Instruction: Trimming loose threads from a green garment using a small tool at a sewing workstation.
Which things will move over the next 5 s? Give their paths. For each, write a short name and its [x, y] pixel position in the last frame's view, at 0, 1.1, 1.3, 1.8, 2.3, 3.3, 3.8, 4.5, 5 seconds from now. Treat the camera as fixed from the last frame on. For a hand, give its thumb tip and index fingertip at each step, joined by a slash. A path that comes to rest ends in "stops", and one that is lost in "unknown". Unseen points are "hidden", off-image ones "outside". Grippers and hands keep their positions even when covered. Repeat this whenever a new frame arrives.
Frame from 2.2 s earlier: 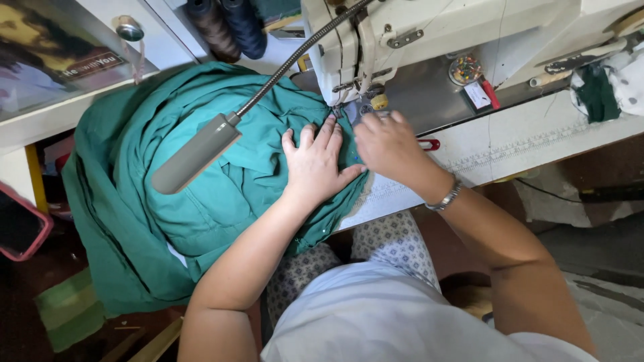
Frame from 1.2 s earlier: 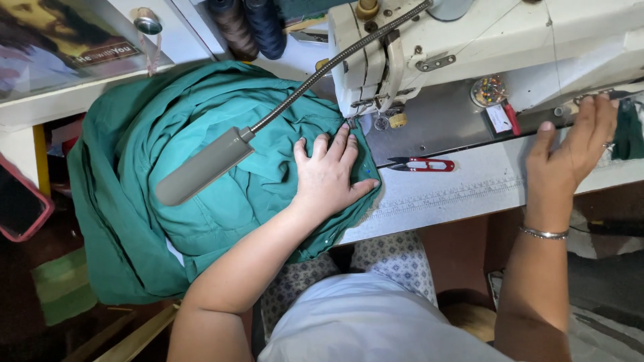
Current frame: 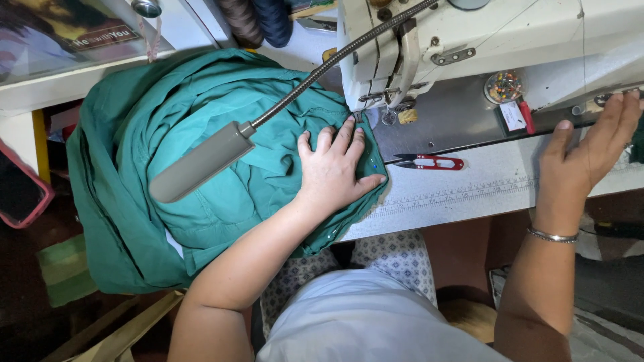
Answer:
left hand: [382, 179]/[359, 132] [383, 185]/[361, 138] [382, 185]/[361, 136] [361, 169]/[355, 142] [348, 158]/[347, 165] [354, 171]/[361, 149] [352, 168]/[360, 146] [344, 150]/[353, 127] [344, 137]/[350, 112]
right hand: [569, 118]/[617, 94] [589, 124]/[608, 101] [586, 123]/[617, 98] [468, 181]/[468, 160] [381, 179]/[371, 175] [390, 176]/[384, 177] [384, 173]/[382, 176] [376, 163]/[374, 161] [377, 155]/[371, 150]

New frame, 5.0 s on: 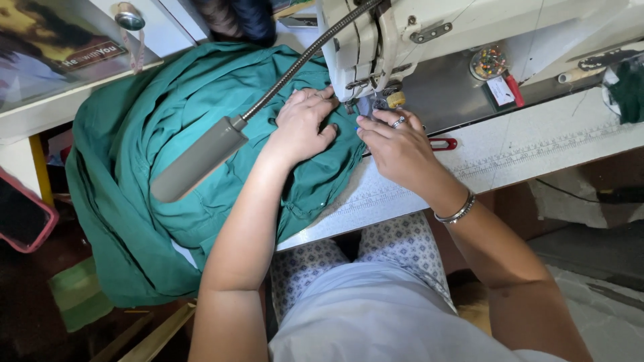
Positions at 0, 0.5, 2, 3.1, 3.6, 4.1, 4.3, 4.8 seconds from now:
green garment: [209, 168] [207, 169] [201, 166] [196, 168] [195, 171] [193, 176] [197, 178] [207, 190]
left hand: [335, 128]/[338, 103] [348, 172]/[353, 141] [338, 151]/[344, 122] [318, 197]/[312, 191] [321, 193]/[323, 195] [318, 202]/[316, 196] [304, 214]/[299, 200] [311, 216]/[308, 218]
right hand: [368, 142]/[362, 138] [375, 146]/[367, 140] [355, 120]/[357, 121] [357, 123]/[355, 121] [358, 122]/[357, 125] [356, 120]/[353, 122] [356, 124]/[360, 121] [511, 86]/[509, 73]

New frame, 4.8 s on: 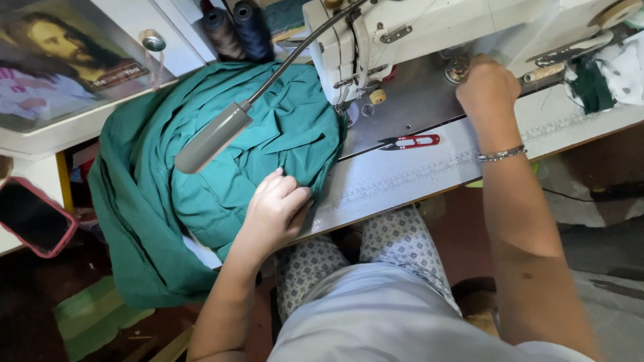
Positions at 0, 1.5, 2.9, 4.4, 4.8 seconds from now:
left hand: [307, 198]/[304, 201] [312, 150]/[291, 145] [372, 200]/[367, 187] [343, 153]/[350, 142] [330, 164]/[343, 144]
right hand: [477, 86]/[475, 76] [348, 198]/[350, 198] [361, 127]/[344, 124] [353, 186]/[350, 184] [359, 174]/[355, 171]

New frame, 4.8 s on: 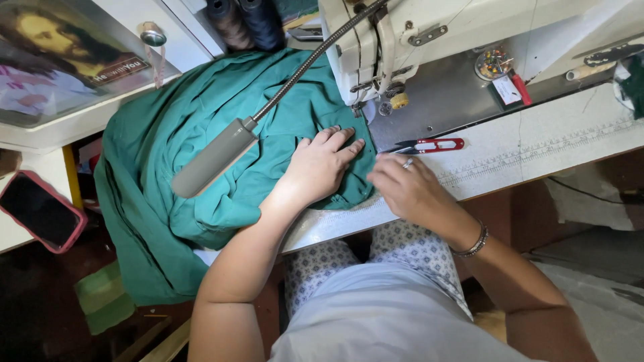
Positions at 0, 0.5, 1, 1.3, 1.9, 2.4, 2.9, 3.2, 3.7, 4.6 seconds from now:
left hand: [345, 168]/[360, 146] [345, 169]/[359, 146] [348, 170]/[358, 143] [351, 169]/[358, 140] [347, 151]/[349, 123] [345, 153]/[355, 136] [343, 151]/[353, 135] [343, 146]/[350, 131] [341, 142]/[349, 126] [323, 193]/[335, 174]
right hand: [377, 182]/[372, 178] [376, 161]/[367, 153] [376, 161]/[369, 150] [377, 158]/[369, 147] [378, 144]/[365, 130] [381, 150]/[370, 137] [374, 150]/[366, 138] [372, 148]/[365, 136] [373, 139]/[367, 133] [516, 81]/[508, 69]

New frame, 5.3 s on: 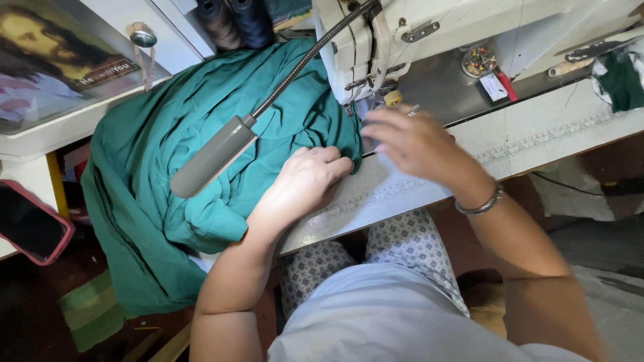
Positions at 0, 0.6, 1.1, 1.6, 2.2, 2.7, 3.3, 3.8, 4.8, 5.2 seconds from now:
left hand: [342, 174]/[344, 175] [355, 168]/[360, 151] [352, 168]/[339, 158] [330, 154]/[327, 147] [330, 153]/[348, 146] [334, 161]/[352, 145] [334, 159]/[351, 143] [328, 148]/[347, 135] [322, 131]/[340, 122] [333, 154]/[348, 141]
right hand: [379, 143]/[369, 131] [371, 161]/[366, 166] [370, 165]/[363, 164] [368, 159]/[361, 155] [370, 161]/[360, 159] [371, 158]/[363, 157] [371, 158]/[361, 155] [371, 151]/[358, 143] [367, 137]/[356, 128] [364, 143]/[356, 136]

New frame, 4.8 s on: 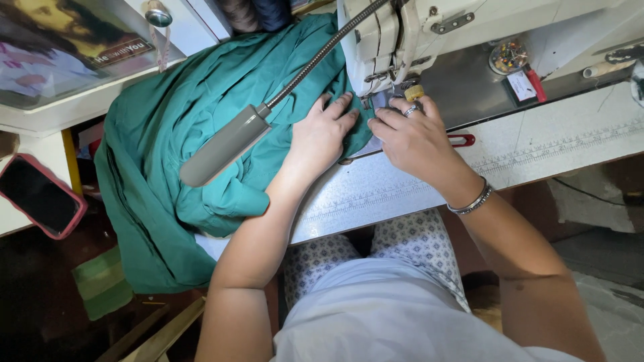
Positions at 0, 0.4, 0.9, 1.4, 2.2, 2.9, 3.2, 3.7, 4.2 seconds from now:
green garment: [221, 148] [220, 151] [220, 151] [220, 151] [218, 156] stops
left hand: [338, 126]/[358, 118] [349, 150]/[364, 138] [353, 147]/[364, 133] [351, 147]/[360, 125] [319, 144]/[320, 145] [342, 144]/[340, 142] [347, 142]/[340, 150] [362, 148]/[356, 153] [333, 120]/[345, 110]
right hand: [385, 135]/[374, 125] [381, 141]/[374, 134] [382, 139]/[373, 131] [379, 135]/[375, 129] [406, 126]/[402, 129] [435, 113]/[432, 109] [533, 73]/[530, 65] [375, 146]/[368, 135] [373, 127]/[384, 134]

